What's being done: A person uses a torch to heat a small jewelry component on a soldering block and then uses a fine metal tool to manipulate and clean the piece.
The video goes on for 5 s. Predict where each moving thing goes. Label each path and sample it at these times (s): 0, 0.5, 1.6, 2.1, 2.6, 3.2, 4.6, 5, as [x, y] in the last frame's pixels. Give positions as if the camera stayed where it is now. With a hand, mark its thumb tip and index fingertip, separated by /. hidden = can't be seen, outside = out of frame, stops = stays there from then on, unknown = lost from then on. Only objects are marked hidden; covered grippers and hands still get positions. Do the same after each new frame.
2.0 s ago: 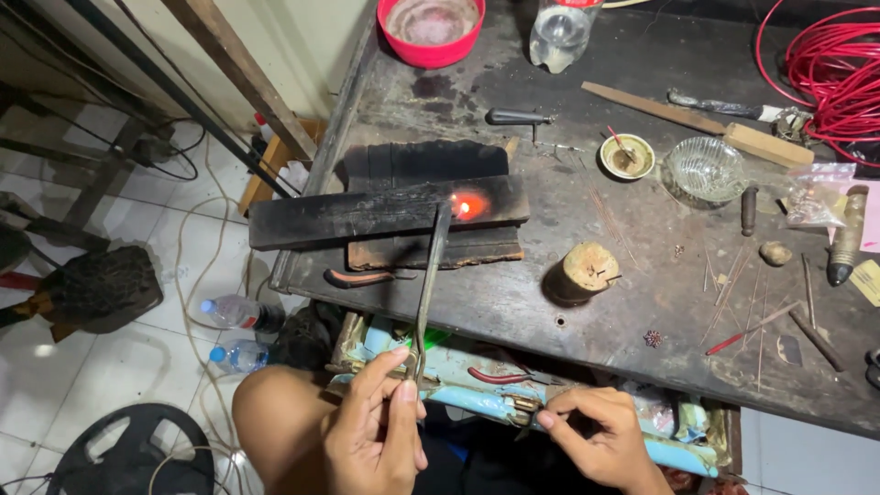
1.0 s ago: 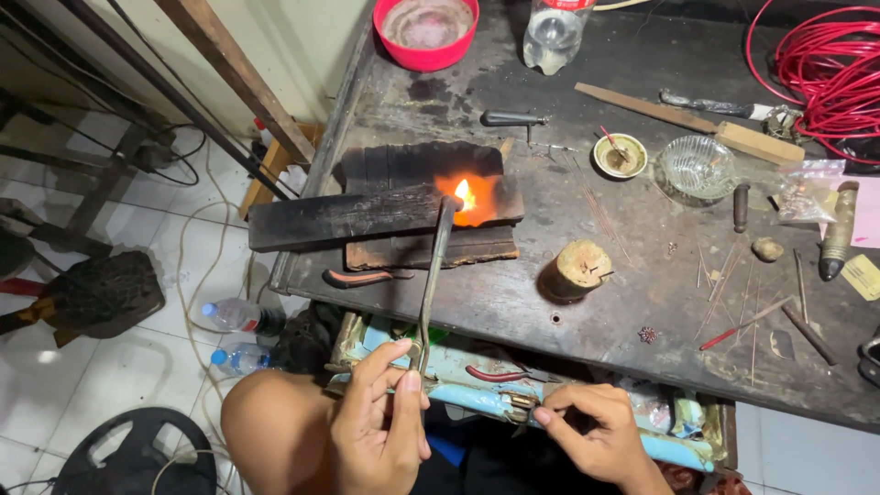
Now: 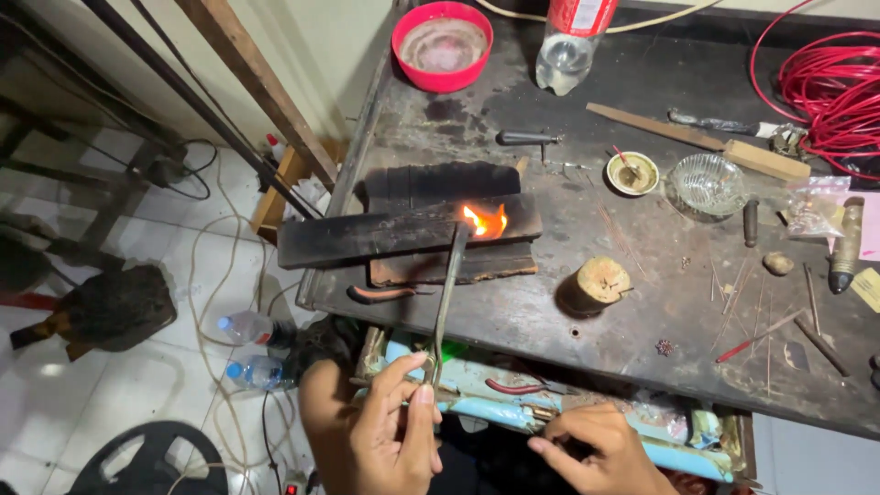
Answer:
metal gas torch: [440, 330] [364, 315] hidden hidden hidden hidden hidden hidden
light blue wooden drawer: [547, 404] [547, 404] [547, 404] [547, 404] [547, 404] [543, 411] [545, 451] [545, 451]
ribbed clear glass bowl: [705, 187] [705, 187] [705, 187] [705, 187] [705, 187] [705, 187] [701, 187] [783, 217]
thin metal tweezers: hidden hidden hidden hidden hidden hidden [462, 373] [462, 419]
left hand: [423, 389]/[423, 355] [347, 367]/[338, 340] [295, 265]/[299, 255] unknown
right hand: [530, 440]/[552, 446] [529, 440]/[554, 447] [544, 448]/[566, 457] unknown

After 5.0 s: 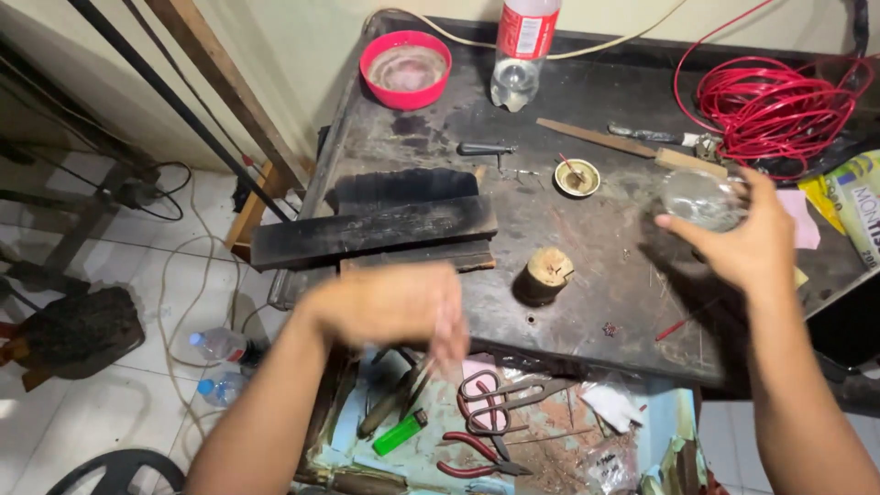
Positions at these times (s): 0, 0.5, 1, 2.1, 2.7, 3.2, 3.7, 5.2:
ribbed clear glass bowl: [701, 202] [601, 359] [467, 297] [466, 285] stops
thin metal tweezers: [424, 378] [384, 252] [393, 240] [410, 245] [406, 242] [412, 273] [415, 280] [419, 247]
left hand: [452, 328]/[457, 332] [376, 271]/[381, 251] [411, 260]/[405, 235] [414, 243]/[416, 241] [408, 239]/[416, 246] [427, 270]/[426, 271] [431, 276]/[430, 281] [423, 245]/[422, 242]
right hand: [664, 222]/[739, 169] [585, 424]/[612, 304] [451, 343]/[490, 262] [458, 332]/[500, 264] stops

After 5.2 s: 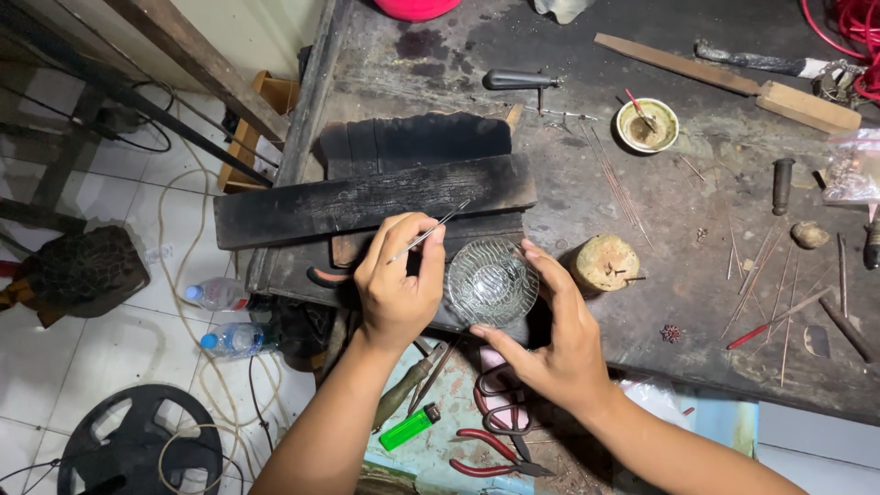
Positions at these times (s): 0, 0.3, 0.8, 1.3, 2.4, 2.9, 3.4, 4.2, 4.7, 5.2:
thin metal tweezers: [428, 232] [426, 230] [426, 230] [424, 228] [429, 274] [429, 232] [436, 229] [435, 275] [419, 229] [424, 228]
left hand: [433, 230]/[432, 225] [430, 227]/[432, 224] [428, 227]/[430, 224] [427, 225]/[432, 223] [446, 272]/[444, 279] [436, 227]/[434, 224] [440, 227]/[440, 223] [453, 269]/[453, 272] [425, 223]/[425, 223] [428, 224]/[429, 225]

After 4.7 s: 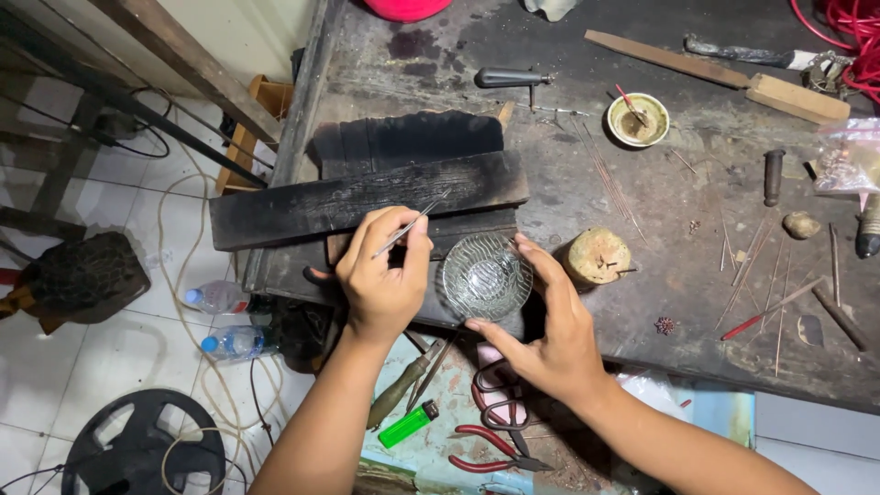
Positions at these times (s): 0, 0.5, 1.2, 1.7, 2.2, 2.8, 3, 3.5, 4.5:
thin metal tweezers: [410, 226] [414, 224] [427, 275] [417, 226] [421, 224] [423, 222] [424, 221] [424, 223] [436, 275]
left hand: [415, 219]/[415, 219] [418, 220]/[419, 221] [445, 270]/[447, 273] [421, 221]/[424, 221] [425, 219]/[426, 218] [428, 217]/[429, 216] [427, 217]/[431, 217] [429, 219]/[430, 217] [453, 269]/[453, 276]

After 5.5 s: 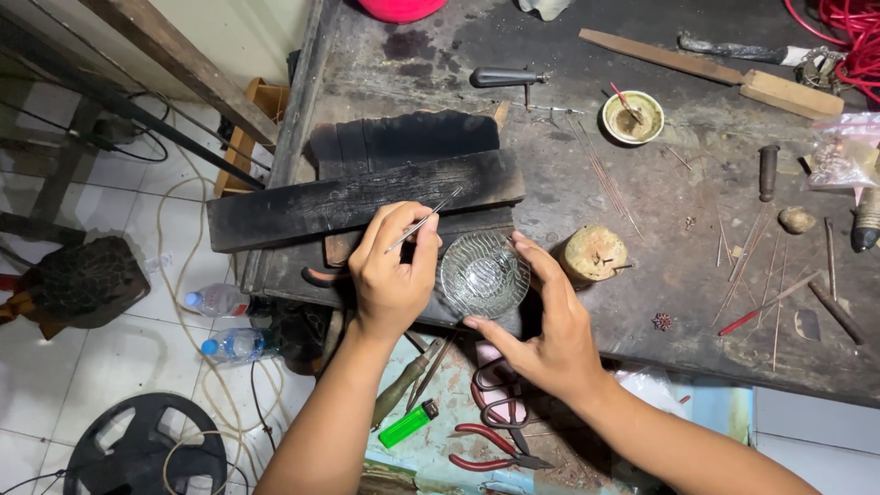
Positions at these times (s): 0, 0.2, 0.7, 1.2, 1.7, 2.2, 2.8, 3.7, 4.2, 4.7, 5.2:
thin metal tweezers: [422, 223] [421, 221] [419, 225] [420, 222] [417, 221] [421, 219] [422, 219] [421, 219] [420, 235] [414, 294] [366, 243]
left hand: [427, 217]/[428, 215] [424, 218]/[427, 217] [427, 220]/[426, 218] [427, 216]/[428, 215] [423, 215]/[424, 214] [425, 217]/[429, 214] [426, 216]/[428, 213] [426, 215]/[428, 211] [430, 230]/[432, 228] [431, 285]/[429, 292] [379, 253]/[389, 234]

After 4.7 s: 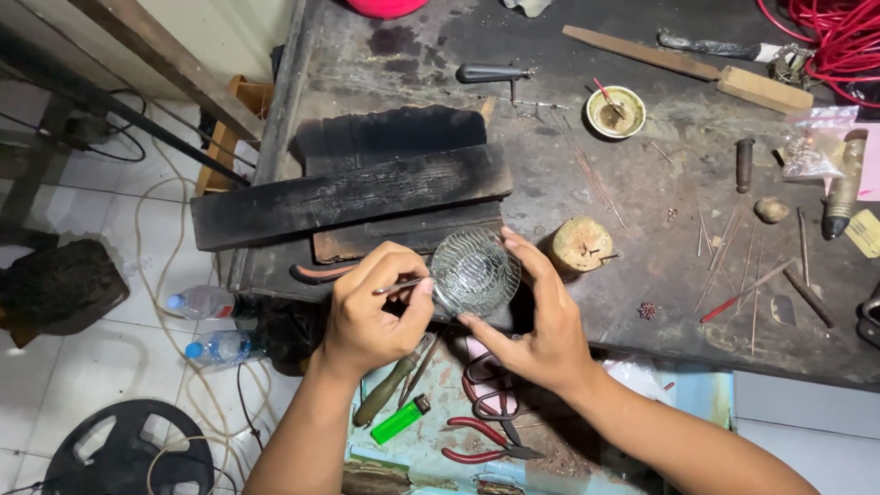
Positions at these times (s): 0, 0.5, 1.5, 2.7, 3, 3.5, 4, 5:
ribbed clear glass bowl: [476, 272] [481, 280] [496, 293] stops
thin metal tweezers: [407, 285] [359, 234] [468, 301] [472, 302] [471, 299] [471, 299] [466, 298] [462, 297]
left hand: [424, 275]/[422, 282] [372, 244]/[382, 225] [480, 296]/[482, 302] [482, 292]/[487, 299] [482, 290]/[484, 297] [483, 285]/[487, 293] [479, 292]/[482, 296] [475, 289]/[479, 294]
right hand: [464, 318]/[511, 245] [469, 319]/[515, 249] [476, 334]/[533, 268] stops

